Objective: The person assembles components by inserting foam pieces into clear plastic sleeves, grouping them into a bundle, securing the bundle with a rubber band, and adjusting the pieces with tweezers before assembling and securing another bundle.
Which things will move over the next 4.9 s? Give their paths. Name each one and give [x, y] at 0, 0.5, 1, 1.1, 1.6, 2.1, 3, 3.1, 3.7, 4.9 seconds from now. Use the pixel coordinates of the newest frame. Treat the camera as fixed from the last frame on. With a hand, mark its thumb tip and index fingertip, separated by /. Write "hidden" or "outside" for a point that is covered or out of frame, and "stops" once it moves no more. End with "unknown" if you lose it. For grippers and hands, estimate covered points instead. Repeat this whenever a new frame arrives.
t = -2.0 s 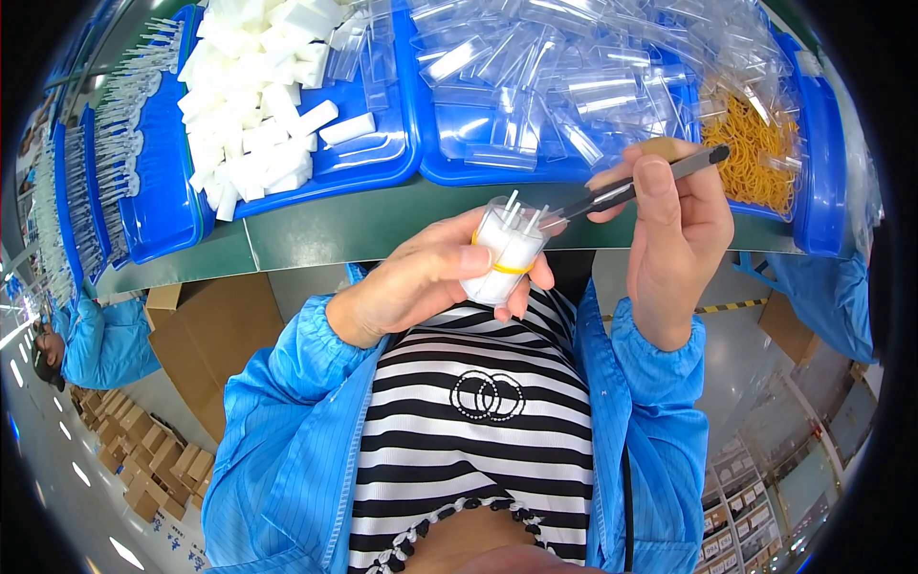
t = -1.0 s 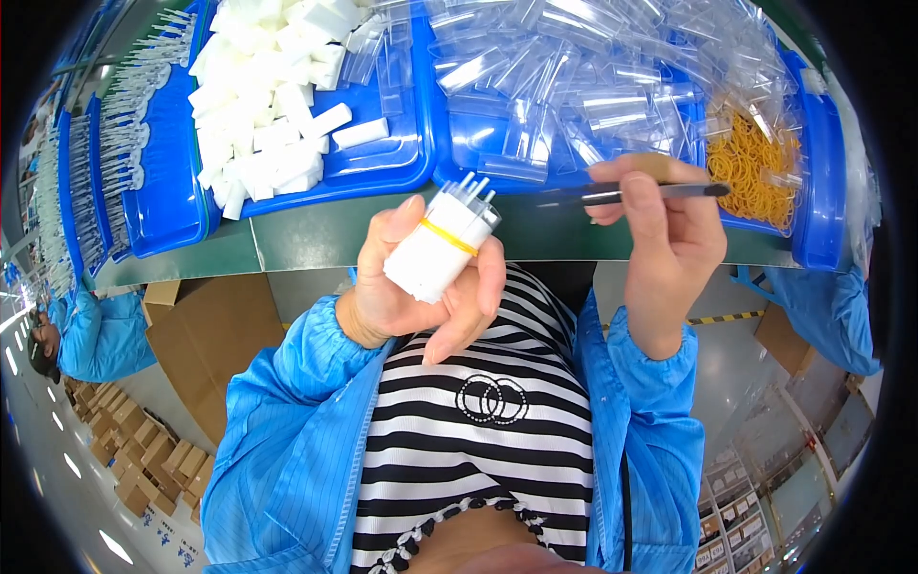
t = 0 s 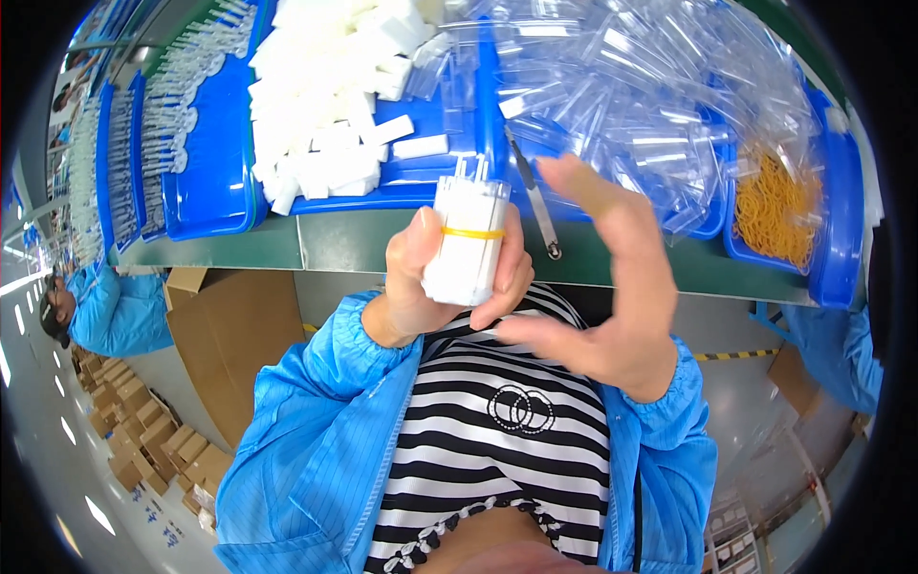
rubber-banded bundle of sleeved foam pieces: [465, 241] [551, 266] [549, 272] [555, 251] [570, 259] [571, 258] [573, 254] [572, 254] [548, 281] [572, 285]
left hand: [391, 186]/[497, 286] [532, 336]/[534, 180] [543, 316]/[539, 205] [549, 311]/[531, 182] [546, 307]/[576, 218] [533, 295]/[535, 228] [547, 318]/[567, 266] [546, 316]/[568, 264] [546, 268]/[555, 212] [593, 251]/[616, 244]
right hand: [515, 298]/[557, 185] [565, 294]/[609, 208] [566, 314]/[596, 217] [571, 299]/[601, 210] [598, 307]/[624, 197] [613, 286]/[613, 213] [571, 311]/[622, 163] [564, 314]/[621, 164] [556, 291]/[563, 227] [566, 301]/[599, 242]

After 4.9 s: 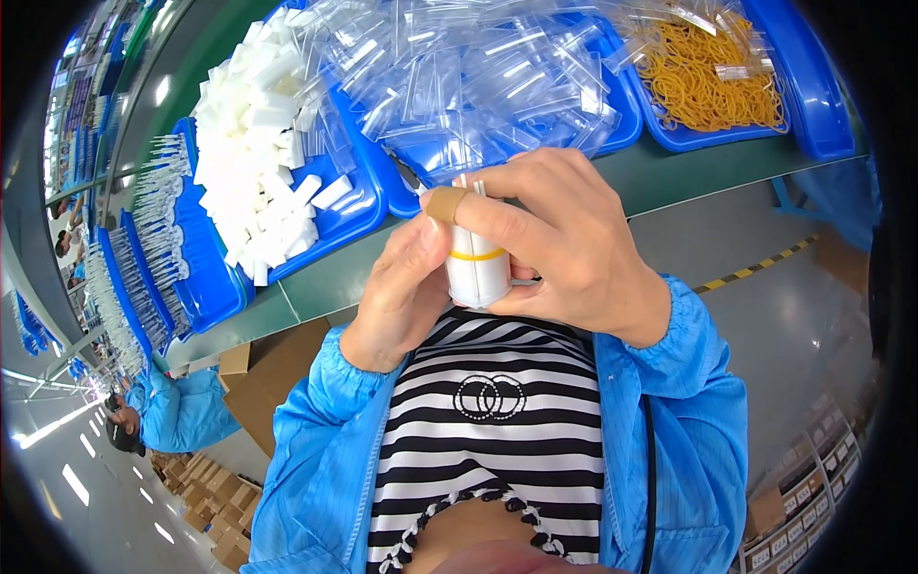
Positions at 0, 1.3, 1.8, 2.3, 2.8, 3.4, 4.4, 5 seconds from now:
rubber-banded bundle of sleeved foam pieces: [476, 258] [771, 68] outside hidden hidden hidden hidden hidden
white pronged plastic holder: hidden hidden hidden hidden hidden [182, 163] [316, 278] [360, 276]
white foam piece: hidden hidden hidden hidden hidden hidden [314, 192] [341, 214]
left hand: [432, 225]/[502, 201] [569, 251]/[579, 200] [471, 225]/[487, 174] [428, 214]/[452, 173] [327, 261]/[344, 210] [192, 168]/[188, 154] [334, 293]/[309, 288] [384, 304]/[366, 291]
right hand: [484, 274]/[451, 212] [801, 96]/[814, 68] unknown

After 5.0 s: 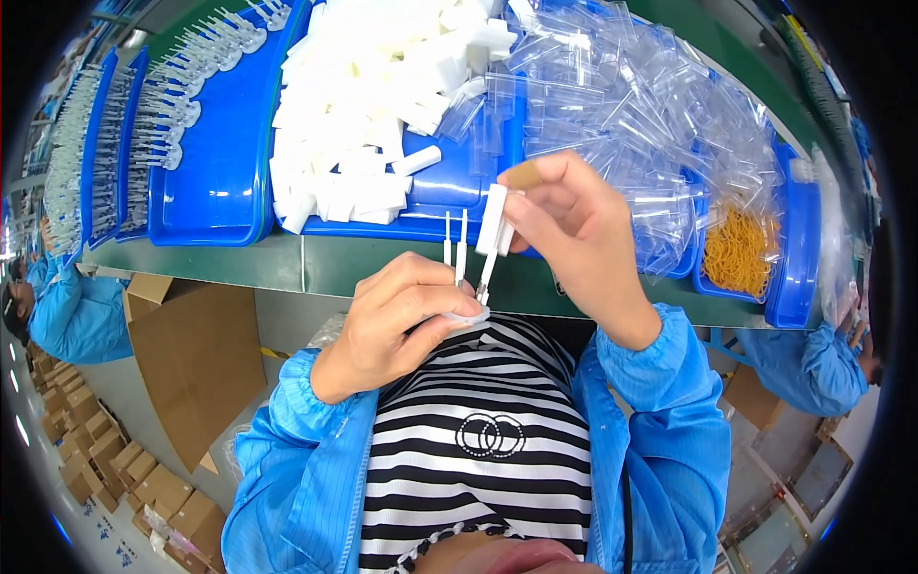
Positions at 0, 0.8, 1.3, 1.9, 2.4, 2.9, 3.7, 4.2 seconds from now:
white pronged plastic holder: [465, 284] [398, 263] [412, 261] [482, 274] [470, 263] [481, 263] [466, 243] [385, 247]
white foam piece: [496, 220] [419, 252] [437, 251] [503, 277] [495, 264] [503, 272] hidden hidden
white foam piece: hidden hidden [469, 173] [516, 160] [547, 172] [505, 216] [482, 247] [403, 235]
left hand: [470, 321]/[477, 305] [406, 290]/[395, 282] [412, 289]/[414, 284] [461, 312]/[481, 305] [455, 305]/[475, 288] [462, 311]/[481, 293] [458, 279]/[455, 256] [392, 274]/[386, 258]
right hand: [517, 195]/[514, 173] [439, 173]/[424, 163] [457, 189]/[465, 143] [537, 167]/[521, 146] [564, 157]/[541, 143] [528, 197]/[520, 179] [514, 227]/[497, 212] [451, 182]/[429, 168]

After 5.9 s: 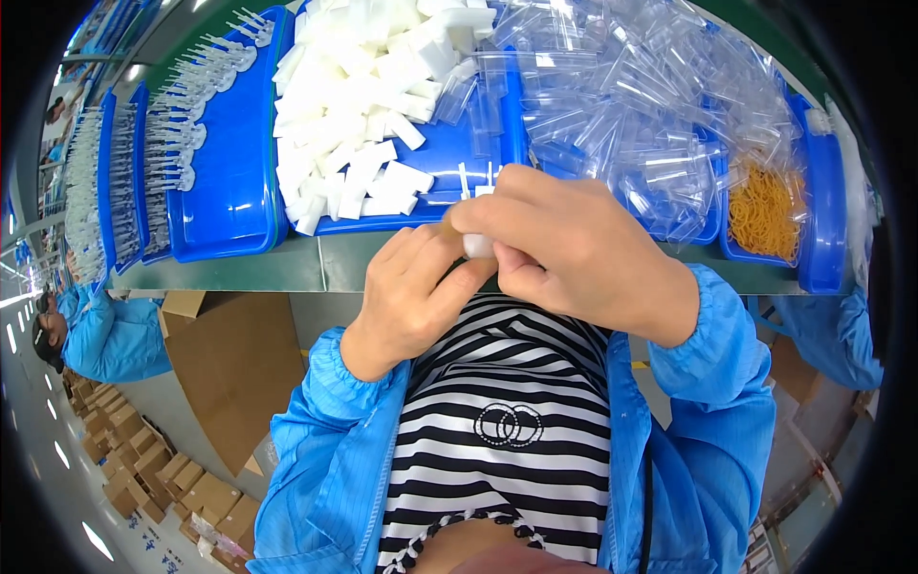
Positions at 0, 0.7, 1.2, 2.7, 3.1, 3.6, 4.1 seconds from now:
white pronged plastic holder: [478, 237] [484, 239] [470, 248] [440, 247] [440, 262] [355, 247] [447, 246]
white foam piece: [478, 244] [496, 206] [478, 240] hidden hidden hidden hidden
white foam piece: hidden hidden hidden [436, 226] [448, 256] hidden hidden
left hand: [472, 275]/[488, 252] [473, 287]/[495, 262] [470, 271]/[462, 253] [443, 279]/[444, 264] [452, 277]/[429, 263] [370, 266]/[348, 262] [443, 270]/[445, 257]
right hand: [506, 250]/[479, 223] [522, 189]/[504, 165] [502, 220]/[480, 206] [462, 209]/[446, 194] [462, 222]/[439, 203] [425, 187]/[408, 168] [472, 161]/[462, 114]

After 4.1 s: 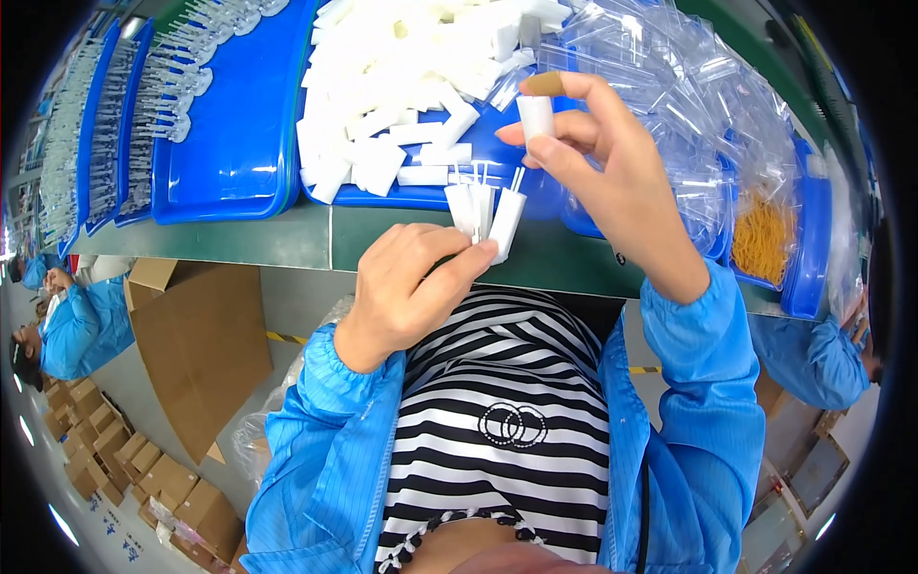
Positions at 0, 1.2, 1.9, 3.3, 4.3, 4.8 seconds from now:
white pronged plastic holder: [483, 234] [515, 221] [525, 236] [528, 212] [506, 194] [541, 197]
white foam piece: [536, 123] [576, 175] [553, 202] [541, 212] hidden hidden
clear plastic sleeve: hidden hidden hidden hidden [592, 134] [619, 164]
left hand: [471, 259]/[486, 245] [500, 260]/[527, 236] [501, 280]/[541, 257] [514, 248]/[521, 204] [503, 220]/[502, 181] [542, 220]/[542, 180]
right hand: [536, 149]/[529, 100] [585, 187]/[578, 146] [583, 183]/[563, 166] [559, 203]/[556, 182] [622, 150]/[611, 125] [636, 171]/[625, 122]

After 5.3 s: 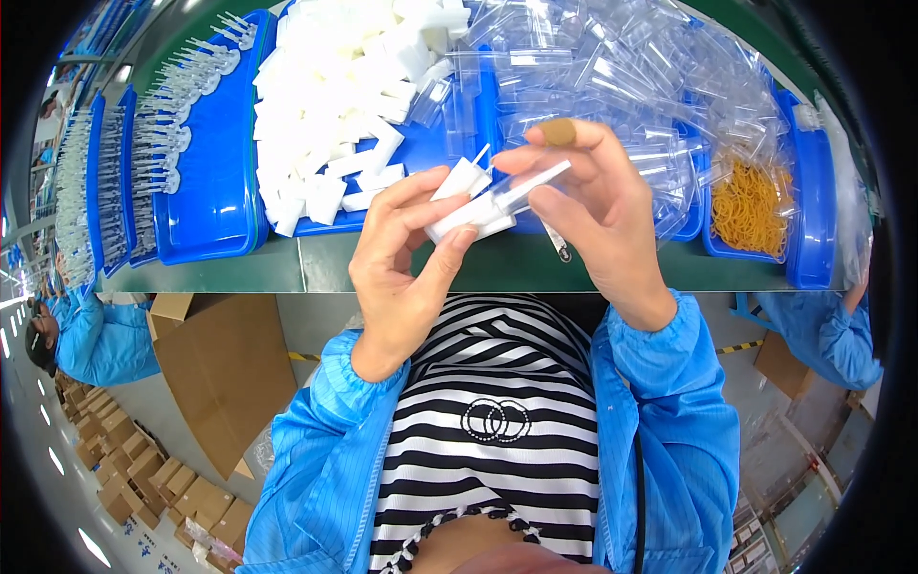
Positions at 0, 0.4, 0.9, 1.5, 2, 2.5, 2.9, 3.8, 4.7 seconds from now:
white pronged plastic holder: [466, 210] [463, 214] [462, 218] [465, 217] [468, 225] [472, 223] [460, 244] [452, 206] [461, 218]
clear plastic sleeve: [528, 187] [522, 189] [525, 203] [521, 188] [540, 191] [507, 234] [489, 257] [479, 212] [490, 230]
clear plastic sleeve: hidden hidden hidden hidden hidden hidden hidden [550, 115] [520, 182]
left hand: [471, 230]/[462, 194] [461, 227]/[455, 197] [471, 232]/[466, 207] [470, 233]/[463, 196] [447, 264]/[434, 227] [458, 265]/[436, 199] [458, 267]/[457, 226] [451, 221]/[445, 187] [460, 230]/[456, 197]
right hand: [531, 188]/[533, 136] [524, 206]/[516, 161] [523, 214]/[517, 179] [522, 195]/[518, 164] [536, 203]/[543, 166] [520, 246]/[534, 207] [518, 257]/[519, 222] [566, 126]/[561, 71] [517, 204]/[541, 157]

